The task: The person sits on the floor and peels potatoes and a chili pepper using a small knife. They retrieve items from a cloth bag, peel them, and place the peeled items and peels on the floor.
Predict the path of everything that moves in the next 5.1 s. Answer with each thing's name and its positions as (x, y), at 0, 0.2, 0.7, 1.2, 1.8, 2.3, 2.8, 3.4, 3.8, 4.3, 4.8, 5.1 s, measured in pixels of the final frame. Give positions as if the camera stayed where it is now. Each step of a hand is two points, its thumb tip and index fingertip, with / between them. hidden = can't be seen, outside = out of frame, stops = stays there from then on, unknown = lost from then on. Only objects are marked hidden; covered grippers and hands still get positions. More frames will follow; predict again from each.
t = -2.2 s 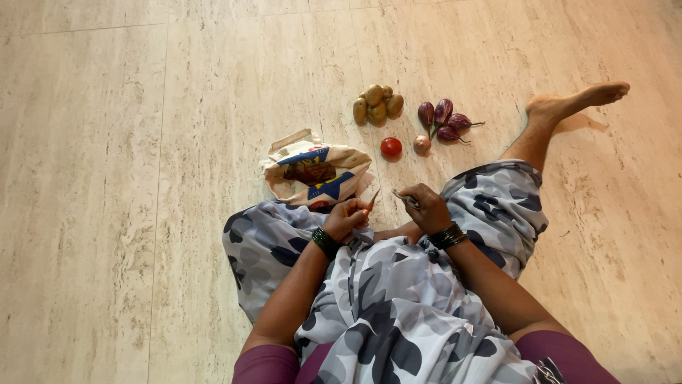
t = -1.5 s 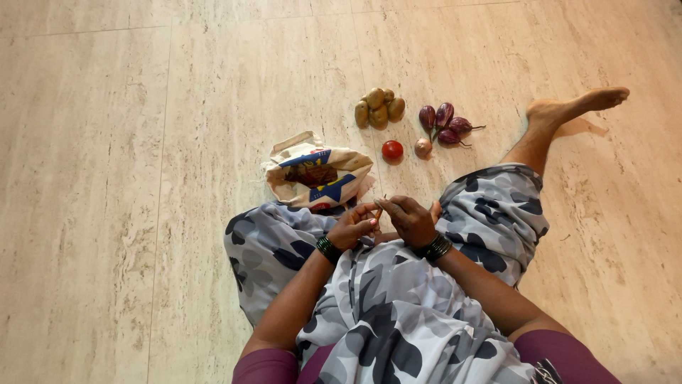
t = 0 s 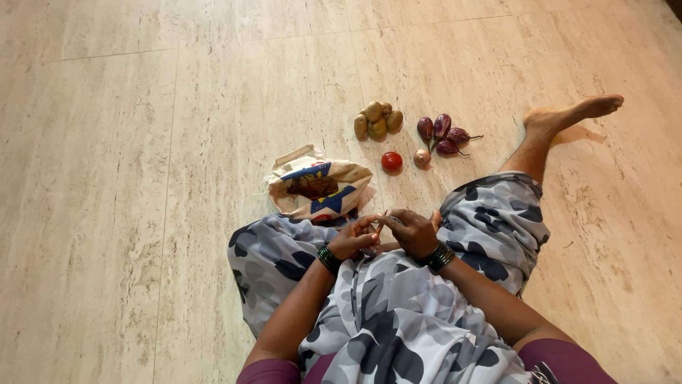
small metal knife: (392, 220) (391, 210) (385, 221) (378, 226) (379, 227) (390, 214) (396, 212) (407, 211) (391, 224) (414, 204) (435, 194) (410, 187)
thin reddish chili pepper: (380, 226) (381, 221) (381, 230) (379, 218) (381, 220) (377, 216) (381, 219) (376, 216) (374, 220) (403, 196) (425, 186) (399, 181)
cream printed cloth bag: (318, 187) (318, 187) (318, 187) (318, 187) (318, 187) (318, 187) (318, 187) (318, 187) (318, 187) (318, 187) (296, 185) (292, 187)
left hand: (374, 236)/(382, 218) (375, 234)/(383, 218) (375, 236)/(385, 223) (371, 230)/(381, 222) (372, 230)/(381, 223) (371, 228)/(378, 220) (371, 230)/(380, 221) (368, 226)/(375, 217) (377, 234)/(381, 219) (363, 219)/(362, 205) (293, 198)/(273, 181) (298, 203)/(281, 180)
right hand: (386, 238)/(381, 215) (401, 219)/(392, 207) (393, 230)/(383, 215) (389, 232)/(378, 224) (391, 232)/(379, 224) (400, 221)/(392, 211) (401, 218)/(396, 207) (406, 217)/(403, 203) (385, 227)/(378, 223) (404, 205)/(403, 205) (424, 192)/(423, 194) (399, 186)/(399, 187)

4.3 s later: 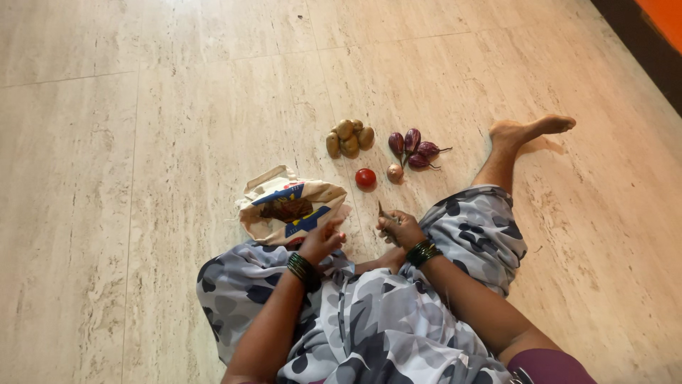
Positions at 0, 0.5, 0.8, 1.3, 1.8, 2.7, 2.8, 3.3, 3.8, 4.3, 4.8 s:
small metal knife: (392, 219) (411, 208) (387, 202) (353, 189) (340, 204) (312, 237) (316, 236) (328, 235) (342, 219) (323, 248) (326, 247)
thin reddish chili pepper: (382, 211) (401, 200) (376, 196) (340, 193) (328, 196) stops
thin orange-brown chili pepper: hidden hidden hidden hidden hidden hidden hidden hidden (239, 215) (320, 238) (331, 238)
cream printed cloth bag: (292, 209) (274, 205) (271, 208) (258, 198) (254, 197) (251, 201) (254, 201) (251, 204) stops
left hand: (343, 236)/(342, 222) (271, 217)/(250, 201) (277, 222)/(258, 200) (246, 181)/(228, 182) (248, 187)/(242, 195) (277, 210)/(265, 203) (276, 208)/(268, 208) (254, 212)/(250, 209) (243, 213)/(245, 208) (323, 247)/(323, 231) (327, 253)/(333, 239)
right hand: (383, 220)/(381, 220) (401, 207)/(400, 208) (377, 202)/(376, 202) (346, 193)/(347, 191) (300, 224)/(285, 200) (316, 245)/(305, 225) (317, 243)/(308, 226) (326, 242)/(323, 229) (340, 223)/(339, 218) (329, 251)/(325, 245) (338, 247)/(330, 244)

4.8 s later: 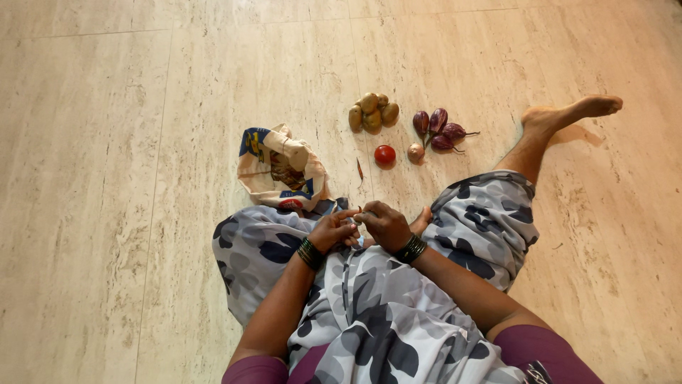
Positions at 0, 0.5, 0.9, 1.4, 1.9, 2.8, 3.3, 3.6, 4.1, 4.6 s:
small metal knife: (355, 219) (354, 218) (371, 205) (369, 208) (368, 211) (369, 213) (376, 206) (361, 221) (372, 211) (378, 209)
right hand: (367, 220)/(359, 216) (364, 222)/(356, 217) (379, 205)/(374, 199) (376, 209)/(372, 205) (377, 212)/(374, 208) (378, 216)/(374, 211) (384, 208)/(382, 202) (369, 224)/(364, 221) (381, 213)/(378, 208) (386, 209)/(382, 204)

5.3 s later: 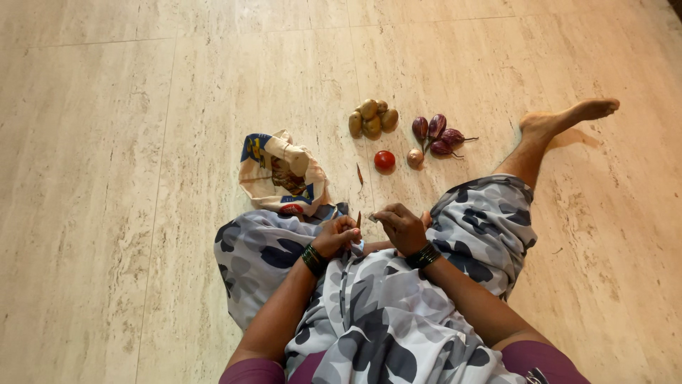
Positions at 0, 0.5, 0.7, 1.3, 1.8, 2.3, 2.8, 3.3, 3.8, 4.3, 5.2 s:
small metal knife: (373, 218) (375, 208) (385, 197) (387, 202) (386, 212) (373, 219) (388, 206) (394, 202) (380, 216) (385, 217) (441, 192)
thin orange-brown chili pepper: (359, 221) (371, 210) (382, 211) (383, 218) (384, 219) (382, 216) (381, 213) (388, 215) (383, 220) (391, 225) (357, 165)
left hand: (358, 232)/(356, 229) (374, 218)/(375, 206) (376, 224)/(378, 211) (373, 231)/(379, 217) (376, 226)/(379, 223) (372, 220)/(376, 220) (369, 217)/(376, 215) (373, 219)/(382, 215) (371, 220)/(379, 222) (382, 231)/(384, 227) (359, 170)/(351, 165)
right hand: (381, 220)/(377, 215) (384, 208)/(379, 202) (393, 200)/(388, 191) (398, 203)/(391, 196) (392, 216)/(384, 208) (384, 219)/(378, 213) (397, 209)/(393, 202) (403, 207)/(400, 198) (389, 219)/(382, 208) (392, 216)/(388, 210) (440, 194)/(437, 184)

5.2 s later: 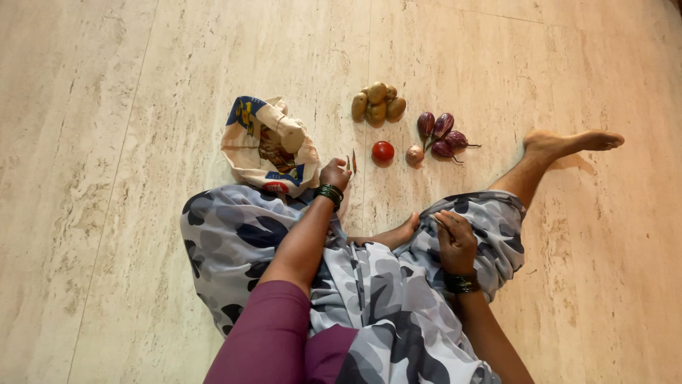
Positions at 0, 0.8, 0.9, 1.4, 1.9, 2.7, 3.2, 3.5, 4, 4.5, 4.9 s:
small metal knife: (441, 224) (450, 231) (449, 229) (442, 224) (443, 226) (390, 221) (356, 232) (361, 238) (358, 238) (370, 230) (356, 237)
cream printed cloth bag: (270, 147) (270, 147) (270, 147) (268, 145) (269, 142) (272, 161) stops
left hand: (351, 171)/(343, 163) (363, 149)/(353, 138) (370, 145)/(356, 138) (274, 145)/(271, 144) (267, 149)/(268, 152) (343, 214)/(345, 205) (345, 215)/(354, 213) (340, 211)/(343, 213) (336, 210)/(340, 212) (342, 215)/(343, 215) (352, 227)/(352, 225)
right hand: (439, 225)/(439, 215) (446, 231)/(446, 221) (446, 230)/(445, 219) (438, 224)/(438, 215) (439, 225)/(439, 215) (387, 225)/(387, 215) (364, 240)/(356, 231) (368, 243)/(365, 236) (367, 250)/(356, 242) (375, 240)/(369, 232) (361, 243)/(359, 233)

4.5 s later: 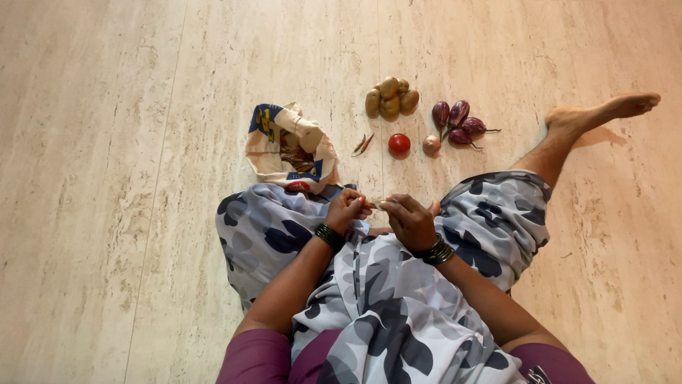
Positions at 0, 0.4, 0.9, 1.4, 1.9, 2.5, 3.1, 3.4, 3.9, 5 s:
small metal knife: (385, 203) (372, 211) (390, 212) (394, 214) (392, 216) (393, 214) (392, 215) (392, 214) (386, 212) (381, 213)
thin orange-red chili pepper: (370, 205) (370, 205) (371, 206) (373, 206) (373, 209) (377, 213) (378, 208) (378, 206) (379, 202) (384, 204)
left hand: (362, 198)/(363, 198) (372, 207)/(373, 206) (363, 200)/(365, 200) (364, 201)/(365, 201) (365, 203)/(367, 205) (380, 218)/(383, 207) (376, 227)/(382, 221) (376, 232)/(383, 222) (374, 216)/(378, 198) (380, 221)/(386, 204)

